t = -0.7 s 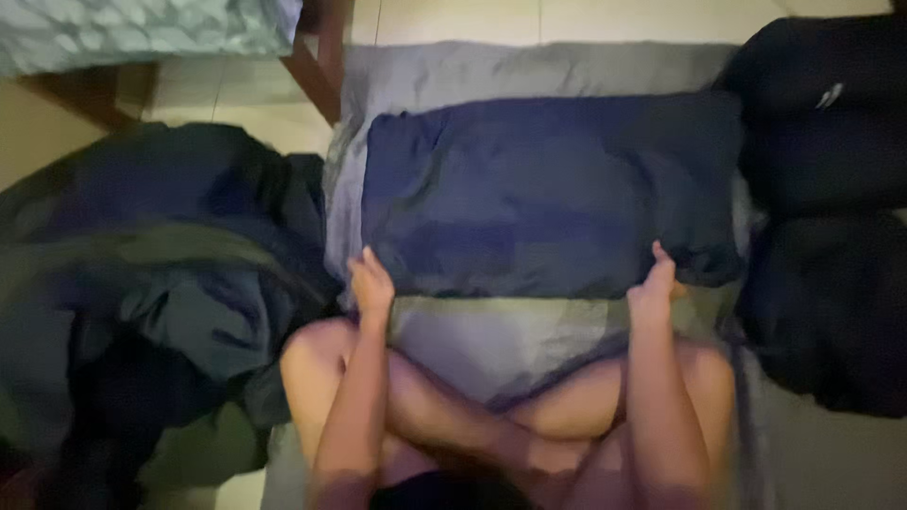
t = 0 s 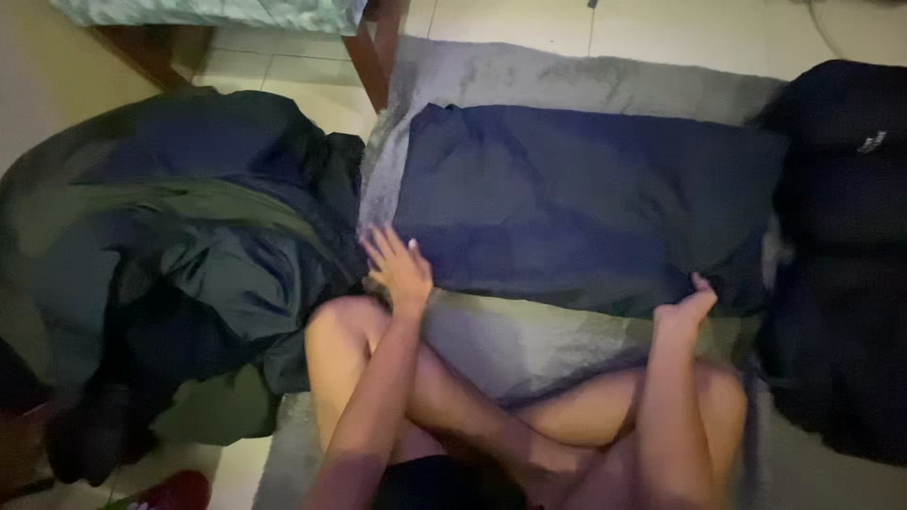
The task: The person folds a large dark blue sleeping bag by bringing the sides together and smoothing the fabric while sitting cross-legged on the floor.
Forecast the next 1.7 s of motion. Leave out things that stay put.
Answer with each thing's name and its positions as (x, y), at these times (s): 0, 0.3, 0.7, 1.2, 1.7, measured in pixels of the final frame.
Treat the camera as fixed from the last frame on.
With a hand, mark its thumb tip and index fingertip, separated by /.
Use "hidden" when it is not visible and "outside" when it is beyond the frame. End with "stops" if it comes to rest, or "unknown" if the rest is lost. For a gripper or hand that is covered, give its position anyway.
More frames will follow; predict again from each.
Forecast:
dark blue sleeping bag: (588, 210) (580, 202) (537, 185) (485, 189) (479, 181)
left hand: (415, 243)/(392, 221) (459, 243)/(440, 214) (482, 247)/(480, 240) (445, 219)/(430, 221) (452, 200)/(414, 189)
right hand: (693, 262)/(689, 266) (683, 257)/(709, 267) (592, 216)/(611, 185) (447, 280)/(437, 264) (473, 254)/(502, 193)

